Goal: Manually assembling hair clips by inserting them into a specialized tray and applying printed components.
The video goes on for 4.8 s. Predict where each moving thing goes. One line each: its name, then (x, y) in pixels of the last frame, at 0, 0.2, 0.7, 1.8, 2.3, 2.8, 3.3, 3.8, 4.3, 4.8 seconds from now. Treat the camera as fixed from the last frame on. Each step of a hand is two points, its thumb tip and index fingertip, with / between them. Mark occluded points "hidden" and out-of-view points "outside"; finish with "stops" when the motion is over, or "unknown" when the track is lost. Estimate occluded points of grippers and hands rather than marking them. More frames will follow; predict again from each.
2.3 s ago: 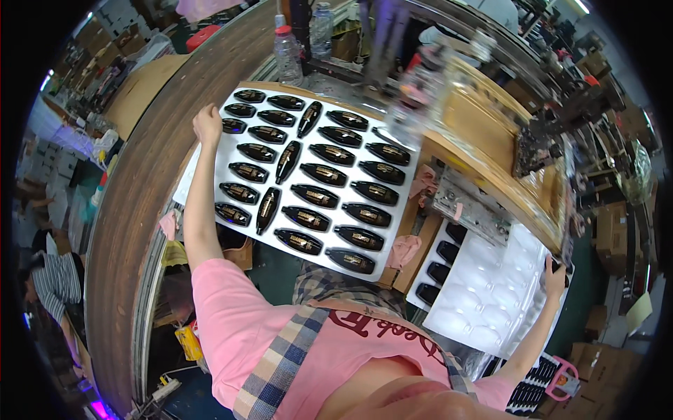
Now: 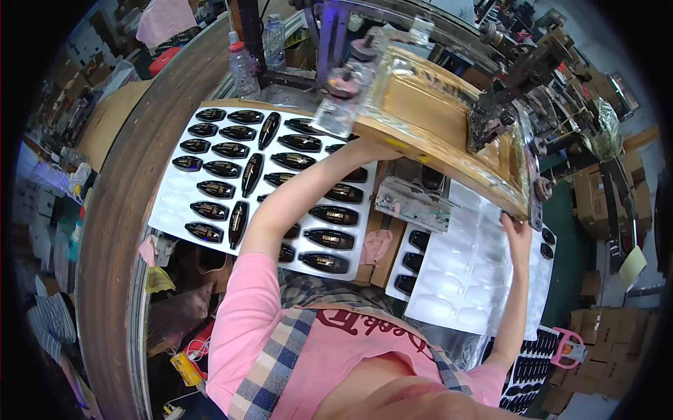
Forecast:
glossy black oval shell: (432, 176) (382, 166) (269, 151) (184, 180) stops
glossy black oval shell: hidden (478, 196) (435, 178) hidden hidden (424, 181) (267, 151) (172, 199) (179, 198) (179, 198)
glossy black oval shell: (547, 251) (547, 251) (547, 251) (547, 251) (547, 253) (528, 235) (495, 209) (435, 170) (428, 174) (423, 177)
left hand: (404, 139)/(404, 132) (414, 102)/(420, 103) (252, 124)/(254, 126) (160, 159)/(153, 167) (321, 131)/(323, 124) (414, 123)/(418, 118) (247, 123)/(250, 116) (152, 190)/(152, 187) (160, 191)/(159, 188) (182, 159)/(184, 153)
right hand: (504, 217)/(511, 206) (469, 201)/(477, 185) (463, 199)/(470, 185) (524, 236)/(532, 227) (546, 249)/(549, 250) (524, 240)/(533, 230) (513, 221)/(517, 211) (431, 181)/(441, 168) (492, 216)/(490, 210) (532, 219)/(544, 221)

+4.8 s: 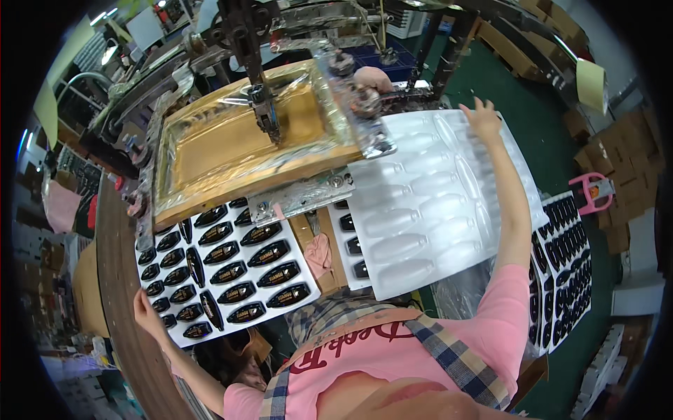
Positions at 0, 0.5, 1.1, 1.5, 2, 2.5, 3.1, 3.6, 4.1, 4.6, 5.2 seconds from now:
white molded tray of printed shells: (221, 268) (221, 268) (221, 268) (221, 268) (221, 268) (212, 274) (209, 275) (206, 274) (175, 310) (160, 353) (149, 348)
glossy black oval shell: (299, 170) (302, 175) (199, 261) (154, 309) (172, 338) stops
glossy black oval shell: (493, 115) (495, 116) (347, 153) (285, 165) stops
left hand: (143, 295)/(142, 289) (237, 175)/(233, 166) (206, 141)/(207, 131) (139, 305)/(136, 301) (161, 337)/(161, 335) (161, 344)/(165, 338) (171, 342)/(172, 334) (170, 340)/(171, 331) (161, 372)/(160, 364) (184, 419)/(181, 413) (184, 414)/(178, 409)
right hand: (461, 107)/(476, 99) (492, 111)/(496, 106) (354, 160)/(357, 139) (304, 175)/(299, 141) (367, 280)/(349, 245) (332, 294)/(325, 283) (322, 287)/(317, 270) (322, 282)/(316, 277) (264, 296)/(260, 294) (196, 310)/(194, 312) (164, 304)/(164, 302)

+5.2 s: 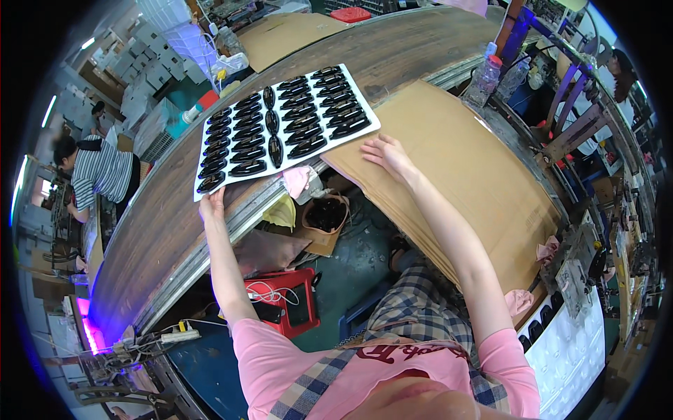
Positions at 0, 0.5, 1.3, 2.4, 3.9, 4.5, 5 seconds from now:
white molded tray of printed shells: (276, 124) (301, 102) (299, 98) (304, 122) stops
white molded plastic tray: (568, 357) (568, 357) (568, 357) (579, 375) (593, 334) (466, 142) (433, 193)
left hand: (206, 191)/(208, 181) (258, 156)/(264, 148) (266, 159)/(275, 154) (511, 352)/(502, 358) (536, 306)/(513, 239) (345, 186)/(327, 164) (360, 187)/(361, 183)
right hand: (375, 140)/(370, 136) (389, 189)/(377, 189) (441, 290)/(428, 285) (514, 379)/(508, 374) (497, 355)/(485, 348) (510, 325)/(509, 321) (521, 367)/(536, 359)

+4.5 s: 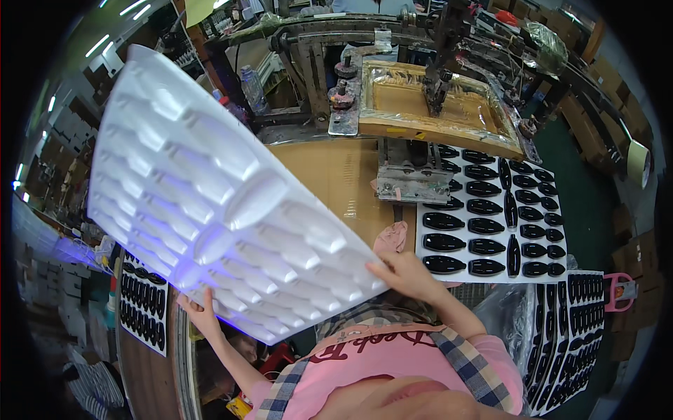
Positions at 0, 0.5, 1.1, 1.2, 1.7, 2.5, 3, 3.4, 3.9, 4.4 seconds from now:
white molded plastic tray: (216, 210) (259, 241) (271, 215) (274, 214) (282, 207) (279, 215) stops
glossy black oval shell: (417, 153) (417, 153) (417, 153) (417, 153) (417, 153) hidden hidden hidden hidden (328, 150)
glossy black oval shell: (443, 265) (439, 263) (461, 182) (464, 166) (434, 158) (469, 186) (473, 196) (494, 192) (456, 159) hidden
left hand: (204, 291)/(188, 287) (213, 284)/(216, 279) (257, 262)/(263, 263) (267, 264)/(276, 273) (325, 227)/(323, 233) (343, 228)/(337, 206) (342, 228)/(336, 203) (353, 148)/(352, 135) (366, 105)/(369, 103) (320, 145)/(319, 151)
right hand: (373, 269)/(379, 265) (445, 274)/(452, 256) (459, 205)/(462, 178) (460, 184)/(466, 154) (435, 162)/(429, 150) (465, 195)/(471, 173) (466, 200)/(470, 184) (490, 196)/(495, 179) (445, 163)/(451, 149) (406, 166)/(413, 147)

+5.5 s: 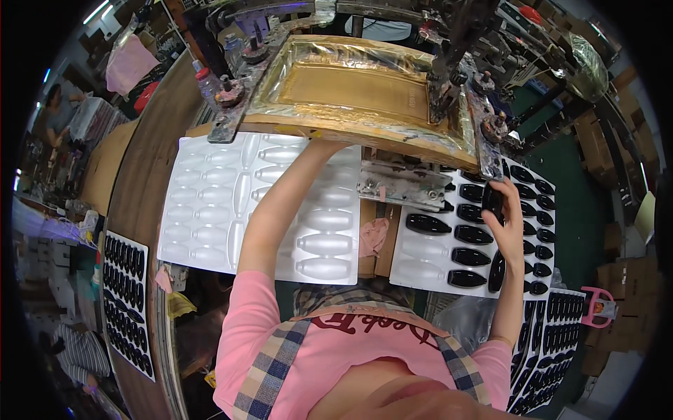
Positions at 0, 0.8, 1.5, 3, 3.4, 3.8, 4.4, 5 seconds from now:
glossy black oval shell: (492, 202) hidden hidden hidden hidden (399, 137) (440, 148) (410, 146)
left hand: (371, 103)/(371, 94) (308, 140)/(308, 144) (322, 69)/(321, 72) outside outside (346, 110)/(350, 70) (339, 224)/(346, 221) (345, 234)/(351, 230)
right hand: (482, 212)/(495, 182) (458, 177)/(462, 159) (454, 170)/(456, 159) (368, 142)/(347, 134) (408, 102)/(380, 93) (421, 118)/(398, 104) (438, 157)/(445, 141) (410, 156)/(414, 131)

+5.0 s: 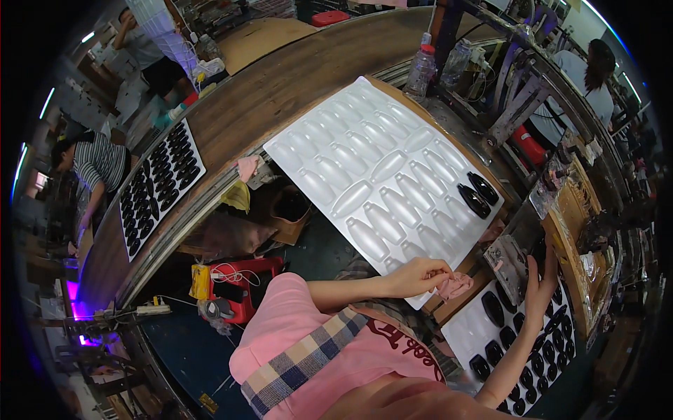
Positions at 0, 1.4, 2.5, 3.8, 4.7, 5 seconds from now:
glossy black oval shell: (538, 252) (532, 265) hidden hidden hidden hidden
glossy black oval shell: (492, 309) (492, 309) (491, 313) (550, 321) hidden hidden
left hand: (447, 278)/(450, 278) (439, 292)/(442, 292) (424, 252)/(437, 228) (547, 188)/(554, 181) (448, 185)/(452, 178) (447, 194)/(457, 184)
right hand: (534, 260)/(547, 243) (516, 268)/(542, 253) (484, 322)/(501, 313) (537, 320)/(557, 311) (526, 261)/(540, 254) (526, 261)/(539, 256)

